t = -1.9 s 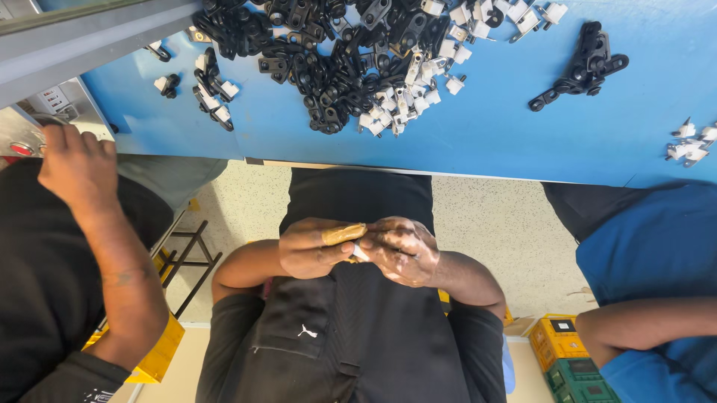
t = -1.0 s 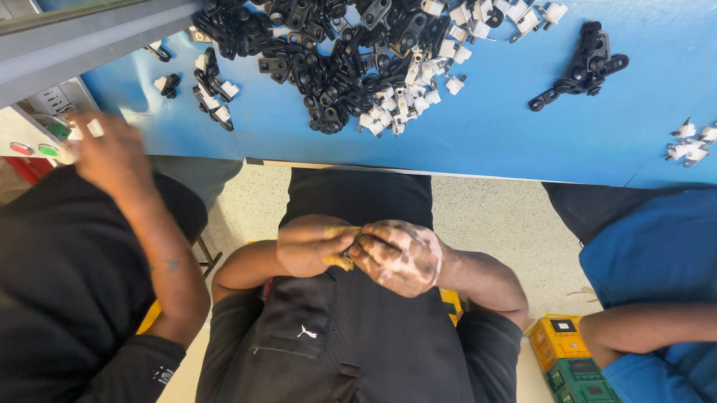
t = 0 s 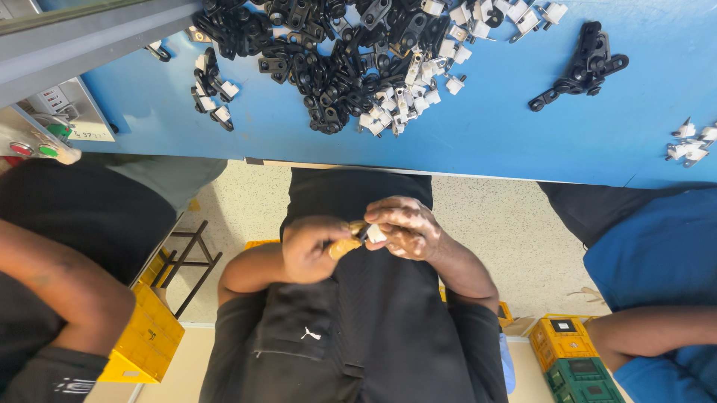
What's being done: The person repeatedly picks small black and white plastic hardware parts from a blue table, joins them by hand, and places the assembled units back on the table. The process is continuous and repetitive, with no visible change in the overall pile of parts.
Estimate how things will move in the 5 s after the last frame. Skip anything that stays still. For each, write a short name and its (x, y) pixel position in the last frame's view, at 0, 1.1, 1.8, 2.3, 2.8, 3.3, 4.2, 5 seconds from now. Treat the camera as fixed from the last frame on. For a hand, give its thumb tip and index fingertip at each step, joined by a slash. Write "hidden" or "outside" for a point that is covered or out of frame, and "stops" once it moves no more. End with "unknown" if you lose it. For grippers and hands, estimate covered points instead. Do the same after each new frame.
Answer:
black plastic link: (363, 233) (389, 233) (327, 223) (162, 70) stops
white plastic clip: (375, 234) (399, 247) (333, 236) (151, 69) stops
black plastic link: (271, 65) (271, 65) (271, 65) (271, 65) (269, 66) (265, 79) (337, 222) (343, 226)
white plastic clip: (455, 85) (455, 85) (455, 85) (446, 88) (415, 138) (373, 208) (348, 228) (352, 236)
left hand: (351, 238)/(339, 226) (389, 239)/(380, 234) (319, 235)/(317, 210) (231, 100)/(220, 89) (259, 103)/(256, 77) (268, 94)/(259, 79) (330, 235)/(340, 210) (342, 237)/(338, 214)
right hand: (368, 232)/(384, 225) (398, 241)/(404, 227) (328, 226)/(338, 224) (447, 90)/(453, 73) (374, 234)/(374, 207) (371, 215)/(373, 201) (345, 229)/(356, 222) (348, 237)/(357, 227)

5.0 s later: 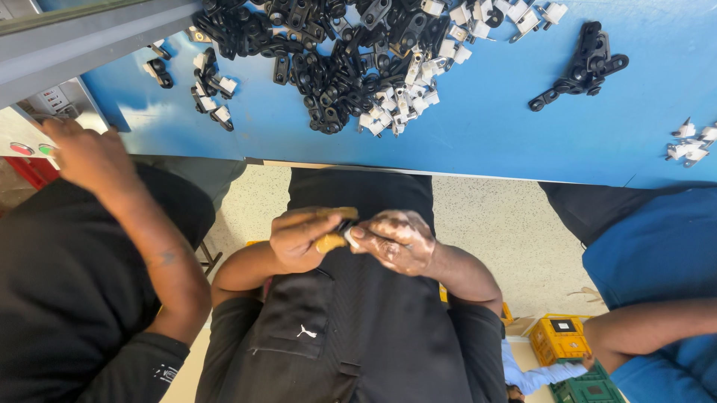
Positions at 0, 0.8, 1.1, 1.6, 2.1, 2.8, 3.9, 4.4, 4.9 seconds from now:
black plastic link: (343, 227) (366, 241) (378, 231) hidden hidden (216, 116) (223, 114) stops
white plastic clip: (352, 237) (387, 244) (400, 243) (378, 251) (359, 249) (227, 117) hidden hidden hidden
left hand: (342, 238)/(338, 215) (357, 251)/(351, 235) (363, 244)/(352, 237) (364, 254)/(366, 232) (349, 243)/(337, 230) (228, 130)/(217, 123) (342, 207)/(356, 203) (348, 227)/(351, 224) (336, 228)/(331, 218)
right hand: (349, 238)/(357, 227) (373, 258)/(375, 236) (377, 242)/(386, 230) (367, 249)/(383, 251) (353, 253)/(371, 246) (404, 117)/(433, 111) (362, 218)/(367, 215) (355, 236)/(364, 220) (352, 245)/(367, 223)

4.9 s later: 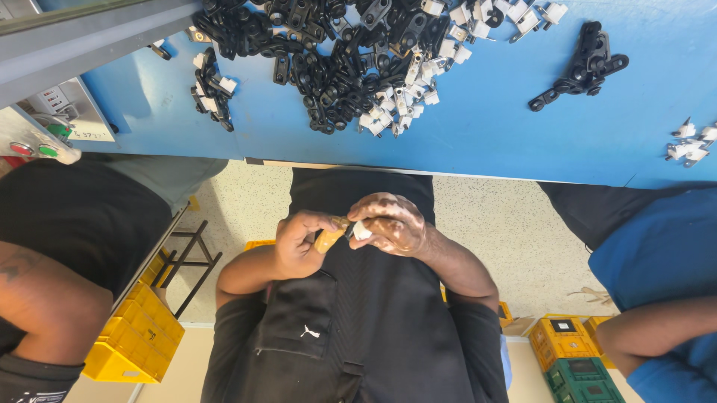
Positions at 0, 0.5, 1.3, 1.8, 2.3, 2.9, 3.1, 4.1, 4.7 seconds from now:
black plastic link: (350, 229) (341, 235) (360, 234) (342, 230) (276, 150) (174, 120) stops
white plastic clip: (362, 231) (361, 238) (360, 250) (349, 240) (292, 155) (182, 126) stops
black plastic link: hidden hidden hidden hidden (341, 122) (339, 123) (326, 151) (347, 241) (364, 219)
white plastic clip: hidden hidden hidden hidden (407, 121) (410, 119) (413, 163) (359, 235) (373, 229)
left hand: (335, 228)/(330, 217) (331, 257)/(321, 226) (351, 239)/(336, 234) (330, 246)/(338, 211) (274, 167)/(268, 156) (334, 139)/(345, 130) (325, 148)/(326, 137) (348, 237)/(358, 221) (359, 231)/(357, 206)
right hand: (351, 245)/(366, 223) (343, 243)/(353, 238) (351, 258)/(367, 245) (340, 254)/(356, 232) (360, 181)/(373, 167) (409, 133)/(405, 118) (400, 172)/(413, 151) (369, 243)/(378, 247) (366, 228)/(380, 226)

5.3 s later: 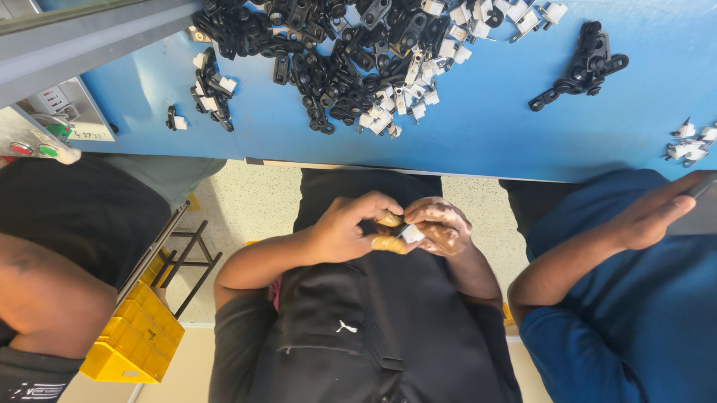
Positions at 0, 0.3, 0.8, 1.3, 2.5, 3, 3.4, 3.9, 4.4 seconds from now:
black plastic link: (400, 229) (430, 216) (438, 215) (451, 197) (457, 200) (442, 212) (419, 218) (356, 222) (342, 213)
white plastic clip: (411, 234) (441, 223) (454, 224) (473, 208) (447, 216) (438, 230) (417, 232) (352, 236) (332, 217)
left hand: (391, 246)/(392, 215) (407, 226)/(414, 207) (411, 212)/(429, 202) (421, 211)/(437, 199) (433, 204)/(445, 194) (434, 222)/(437, 192) (401, 223)/(411, 211) (337, 227)/(348, 216) (317, 214)/(330, 204)
right hand: (507, 220)/(517, 187) (708, 214)/(710, 184) outside outside outside outside unknown

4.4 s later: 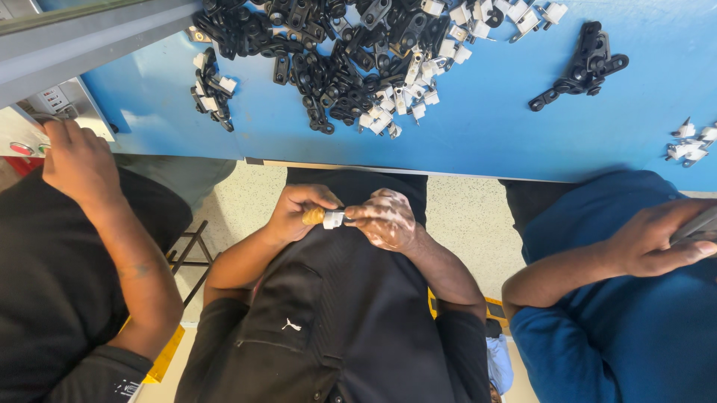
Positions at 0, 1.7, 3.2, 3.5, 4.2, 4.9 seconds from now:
black plastic link: (343, 216) (479, 221) hidden hidden (164, 94) hidden
white plastic clip: (333, 219) (471, 225) (487, 243) (457, 237) (160, 106) hidden
white plastic clip: (394, 131) (394, 131) (394, 131) (394, 131) (398, 131) (396, 221)
left hand: (318, 216)/(332, 206) (467, 208)/(479, 195) (482, 227)/(487, 209) (452, 225)/(463, 214) (197, 109)/(163, 100) (311, 131)/(303, 120)
right hand: outside outside outside (481, 223)/(512, 197) (400, 140)/(408, 128) (399, 225)/(402, 213)

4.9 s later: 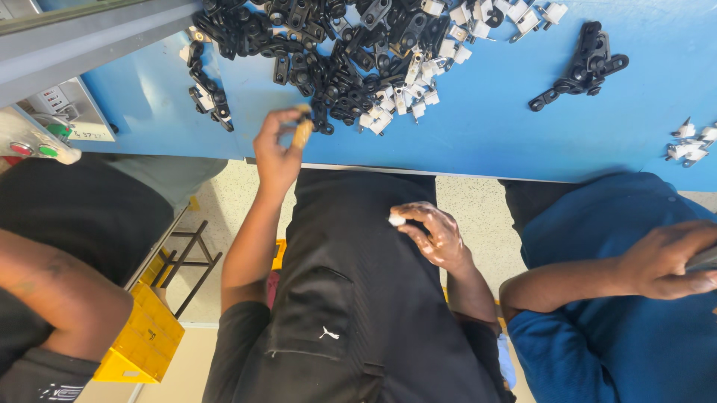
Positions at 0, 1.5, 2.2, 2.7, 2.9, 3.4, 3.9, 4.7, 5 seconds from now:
black plastic link: (306, 116) (381, 222) (326, 221) (364, 222) (380, 222) (369, 220) (289, 157) (167, 119) (167, 119)
white plastic clip: (397, 219) (393, 229) (370, 234) (354, 238) (381, 241) (368, 234) (298, 163) (174, 128) (174, 128)
black plastic link: hidden (318, 115) (318, 115) (318, 115) (318, 115) (318, 115) (318, 115) (308, 130) (338, 172)
white plastic clip: (379, 125) (379, 125) (379, 125) (379, 125) (379, 125) (379, 125) (379, 125) (388, 171) (391, 213)
left hand: (310, 129)/(302, 118) (378, 232)/(373, 210) (311, 234)/(289, 225) (329, 237)/(324, 218) (374, 233)/(368, 215) (347, 238)/(355, 197) (285, 162)/(271, 158) (313, 138)/(304, 130) (335, 186)/(342, 152)
right hand: (398, 224)/(402, 212) (389, 238)/(392, 224) (320, 230)/(338, 222) (350, 239)/(363, 231) (376, 245)/(391, 230) (359, 239)/(387, 227) (346, 193)/(350, 168) (382, 184)/(385, 164) (391, 221)/(389, 205)

